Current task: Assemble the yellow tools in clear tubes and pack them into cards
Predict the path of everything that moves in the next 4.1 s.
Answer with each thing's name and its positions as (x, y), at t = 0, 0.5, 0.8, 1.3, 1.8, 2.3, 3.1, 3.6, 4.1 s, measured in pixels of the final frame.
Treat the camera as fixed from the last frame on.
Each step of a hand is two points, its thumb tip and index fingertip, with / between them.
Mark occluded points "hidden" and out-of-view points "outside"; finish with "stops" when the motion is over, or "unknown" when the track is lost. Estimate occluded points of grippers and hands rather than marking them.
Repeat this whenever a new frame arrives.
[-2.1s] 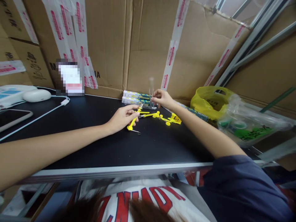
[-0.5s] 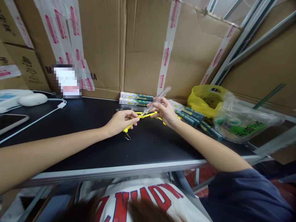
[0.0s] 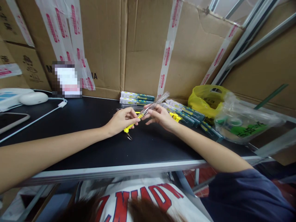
clear plastic tube: (155, 104) (155, 103) (155, 103) (164, 96) (169, 93) (158, 100) (156, 103) (156, 105) (153, 109)
yellow plunger rod with spring and wire loop: (133, 124) (133, 124) (134, 124) (141, 116) (147, 111) (147, 111) (147, 113) (147, 113) (146, 116)
left hand: (141, 120)/(135, 119) (141, 122)/(132, 116) (141, 122)/(132, 117) (141, 120)/(138, 116) (139, 121)/(136, 120) (140, 121)/(136, 123) (140, 121)/(136, 123) (139, 122)/(135, 124) (138, 124)/(134, 127)
right hand: (149, 110)/(146, 106) (146, 115)/(144, 110) (146, 114)/(145, 110) (153, 105)/(154, 101) (158, 101)/(159, 98) (151, 107)/(150, 105) (147, 113)/(146, 109) (147, 114)/(146, 110) (145, 117)/(144, 113)

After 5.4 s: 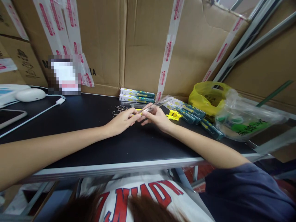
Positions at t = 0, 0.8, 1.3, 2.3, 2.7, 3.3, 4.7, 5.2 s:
clear plastic tube: (154, 107) (148, 104) stops
yellow plunger rod with spring and wire loop: (142, 115) (139, 124) (139, 120) (140, 121) (134, 116) (132, 118) (138, 119) (137, 115)
flat yellow connector stem: hidden hidden hidden hidden (173, 115) (170, 116) (151, 118) (147, 115)
left hand: (141, 115)/(138, 118) (137, 112)/(133, 119) (134, 109)/(134, 115) (142, 123)/(146, 115) (140, 117)/(141, 116) (141, 117)/(140, 118) (142, 117)/(141, 124) (139, 112)/(137, 119)
right hand: (143, 112)/(145, 111) (156, 104)/(157, 102) (145, 125)/(143, 118) (145, 124)/(145, 118) (172, 115)/(170, 115) (174, 118)/(170, 117) (149, 116)/(153, 114) (145, 117)/(149, 117)

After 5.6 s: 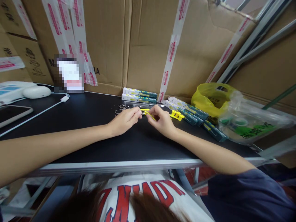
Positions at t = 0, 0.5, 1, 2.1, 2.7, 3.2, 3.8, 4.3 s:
yellow plunger rod with spring and wire loop: (140, 114) (139, 114) (140, 115) (140, 114) (139, 114) hidden hidden (128, 128)
left hand: (141, 113)/(139, 119) (141, 112)/(138, 120) (142, 112)/(139, 121) (143, 112)/(139, 121) (142, 113)/(138, 121) (142, 114)/(138, 121) (142, 114)/(138, 122) (145, 117)/(138, 126)
right hand: (147, 116)/(151, 116) (147, 117)/(149, 118) (146, 117)/(148, 119) (145, 114)/(148, 114) (145, 114)/(148, 114) (144, 115)/(147, 116) (142, 120)/(147, 116) (145, 120)/(147, 120)

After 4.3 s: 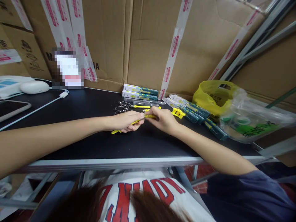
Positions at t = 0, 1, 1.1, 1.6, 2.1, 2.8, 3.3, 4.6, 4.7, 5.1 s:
clear plastic tube: (151, 102) (151, 102) (151, 102) (150, 101) (170, 84) (162, 92) (160, 95) (168, 88) (176, 84) (184, 81)
yellow plunger rod with spring and wire loop: (129, 125) (124, 124) (125, 123) (124, 125) (125, 125) (126, 124) (131, 124) (143, 114) (149, 108) (153, 105)
flat yellow connector stem: (149, 116) (137, 104) (138, 103) (143, 104) (150, 107) (150, 108) (155, 105) (167, 94) (173, 90) (178, 87)
left hand: (146, 114)/(139, 124) (139, 110)/(141, 113) (139, 109)/(140, 113) (142, 108)/(140, 115) (147, 111)/(142, 118) (145, 112)/(143, 117) (143, 117)/(147, 109) (150, 116)/(144, 120) (148, 115)/(145, 118) (145, 118)/(144, 116)
right hand: (146, 118)/(148, 117) (160, 104)/(159, 103) (163, 102)/(161, 102) (163, 103)/(160, 101) (161, 93)/(163, 94) (155, 104)/(156, 101) (154, 105)/(154, 102) (157, 105)/(157, 98) (161, 100)/(162, 94) (167, 96)/(167, 90)

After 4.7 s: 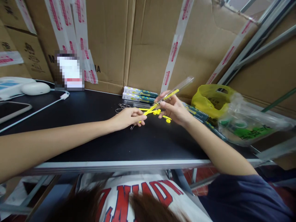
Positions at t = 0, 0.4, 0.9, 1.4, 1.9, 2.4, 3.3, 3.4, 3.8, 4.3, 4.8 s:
clear plastic tube: (176, 90) (181, 87) (180, 88) (177, 91) (169, 98) (166, 101) (160, 108) (160, 108) (155, 107) (147, 104) (142, 104)
yellow plunger rod with spring and wire loop: (149, 111) (153, 108) (153, 108) (155, 109) (156, 109) (156, 109) (151, 112) (151, 112) (147, 111) (140, 106) (135, 103)
flat yellow connector stem: (173, 94) (177, 91) (177, 91) (179, 91) (181, 88) (181, 88) (177, 97) (177, 97) (172, 97) (163, 100) (158, 104)
left hand: (148, 118)/(144, 120) (145, 121)/(144, 118) (146, 120)/(144, 122) (148, 119)/(145, 121) (148, 119)/(146, 124) (148, 120)/(145, 124) (147, 116)/(138, 124) (147, 117)/(139, 124) (146, 113)/(143, 121) (135, 100)/(131, 111) (129, 97)/(125, 105)
right hand: (161, 104)/(162, 97) (166, 99)/(166, 93) (166, 99)/(166, 93) (163, 104)/(163, 96) (158, 107)/(156, 104) (153, 111)/(151, 109) (148, 112)/(146, 112) (149, 112)/(147, 112) (151, 114)/(146, 110) (167, 116)/(166, 115) (162, 116)/(159, 116)

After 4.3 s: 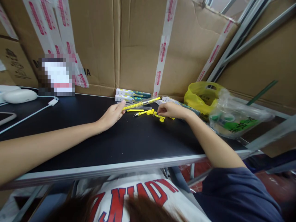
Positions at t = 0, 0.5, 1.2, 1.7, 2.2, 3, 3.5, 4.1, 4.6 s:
yellow plunger rod with spring and wire loop: (132, 107) (127, 104) stops
yellow end cap: hidden hidden hidden hidden hidden hidden hidden (168, 112) (165, 97)
left hand: (126, 101)/(123, 113) (121, 99)/(117, 107) stops
right hand: (160, 115)/(159, 114) (156, 115)/(153, 115) (157, 103)/(160, 100) (156, 104)/(160, 101) (154, 106)/(157, 102) (153, 105)/(157, 102) (153, 108)/(156, 103) (169, 113)/(166, 111) (166, 100)/(167, 96)

